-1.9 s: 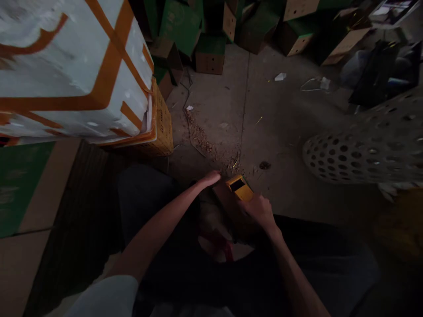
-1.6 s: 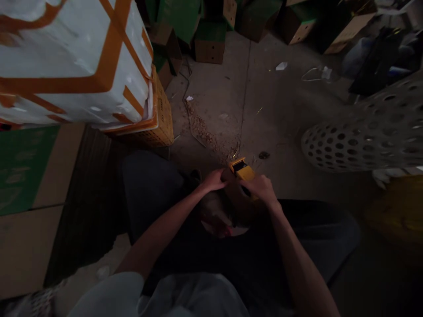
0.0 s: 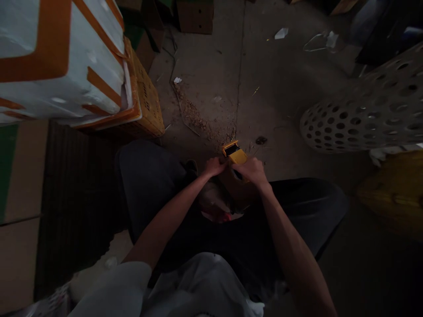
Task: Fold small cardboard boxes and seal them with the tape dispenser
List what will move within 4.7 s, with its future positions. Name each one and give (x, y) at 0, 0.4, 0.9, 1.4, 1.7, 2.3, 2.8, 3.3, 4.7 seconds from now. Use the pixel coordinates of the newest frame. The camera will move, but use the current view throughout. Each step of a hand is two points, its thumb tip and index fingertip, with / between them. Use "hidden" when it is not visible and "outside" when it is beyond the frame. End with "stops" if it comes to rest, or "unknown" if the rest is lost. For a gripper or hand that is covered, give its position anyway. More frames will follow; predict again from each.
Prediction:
yellow tape dispenser: (235, 155) (237, 161) (239, 168) (240, 170) (239, 173) (248, 186) (256, 200) (254, 200) (259, 219)
right hand: (232, 164)/(242, 164) (236, 173)/(246, 171) (240, 180)/(250, 178) (241, 181)/(250, 178) (241, 182)/(250, 179) (251, 199)/(259, 196) (257, 213)/(266, 210) (256, 212)/(264, 208) (260, 229)/(263, 225)

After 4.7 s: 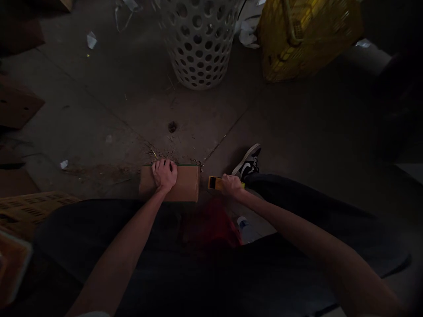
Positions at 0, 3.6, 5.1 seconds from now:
yellow tape dispenser: (217, 183) (204, 112) (173, 137)
left hand: (172, 163)/(172, 164) (190, 185)/(204, 179) (189, 201)/(191, 181)
right hand: (224, 189)/(225, 182) (211, 126)/(216, 107) (183, 150)/(189, 131)

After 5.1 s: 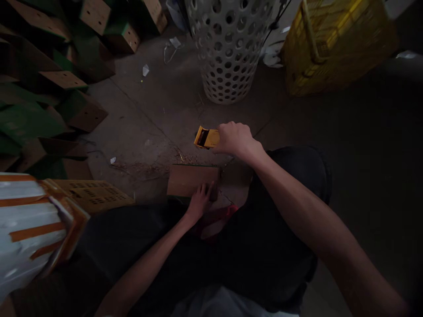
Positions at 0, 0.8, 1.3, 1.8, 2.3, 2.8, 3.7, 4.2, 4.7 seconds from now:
yellow tape dispenser: (208, 138) (205, 139) (207, 140) (207, 139) (207, 140) (203, 149) (198, 163) stops
left hand: (210, 200)/(213, 181) (212, 198)/(218, 180) (212, 199)/(202, 178) (213, 184)/(198, 179) (208, 185)/(211, 182) (210, 184)/(215, 185) (192, 181)/(198, 182) (193, 183)/(197, 186) (198, 183)/(204, 183)
right hand: (216, 149)/(220, 135) (214, 150)/(219, 136) (213, 151)/(220, 137) (213, 150)/(221, 137) (215, 150)/(221, 137) (212, 156)/(215, 147) (205, 172)/(208, 162) stops

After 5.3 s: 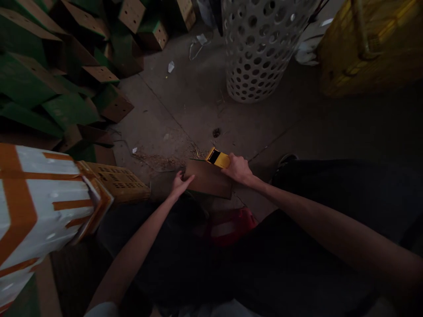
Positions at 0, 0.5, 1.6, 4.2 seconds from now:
yellow tape dispenser: (219, 158) (218, 159) (219, 159) (300, 72)
small green and brown cardboard box: (208, 180) hidden (208, 180) (75, 16)
right hand: (224, 170)/(228, 161) (223, 169)/(228, 161) (225, 169)/(229, 161) (294, 79)/(294, 90)

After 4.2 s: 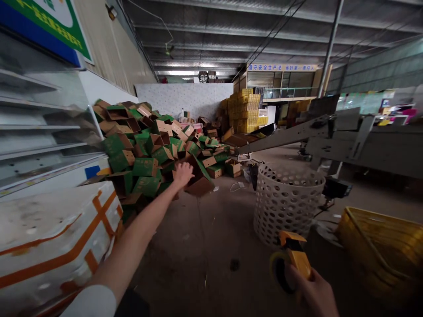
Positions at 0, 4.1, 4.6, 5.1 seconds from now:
yellow tape dispenser: (293, 260) hidden hidden (283, 263)
small green and brown cardboard box: hidden outside outside (207, 257)
left hand: (193, 168)/(190, 172) outside unknown

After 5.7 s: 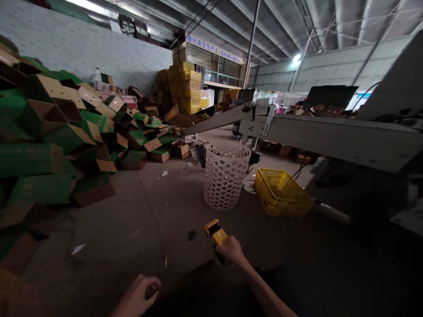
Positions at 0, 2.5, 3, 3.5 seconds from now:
yellow tape dispenser: (217, 238) (222, 272) (224, 283) (218, 271)
small green and brown cardboard box: (188, 291) (187, 290) (188, 299) (187, 300)
left hand: (156, 290)/(160, 285) (154, 273)/(156, 283) (156, 282)/(155, 291) (164, 288)/(162, 296)
right hand: (219, 247)/(223, 245) (219, 288)/(222, 287) (218, 294)/(222, 290) (198, 301)/(224, 271)

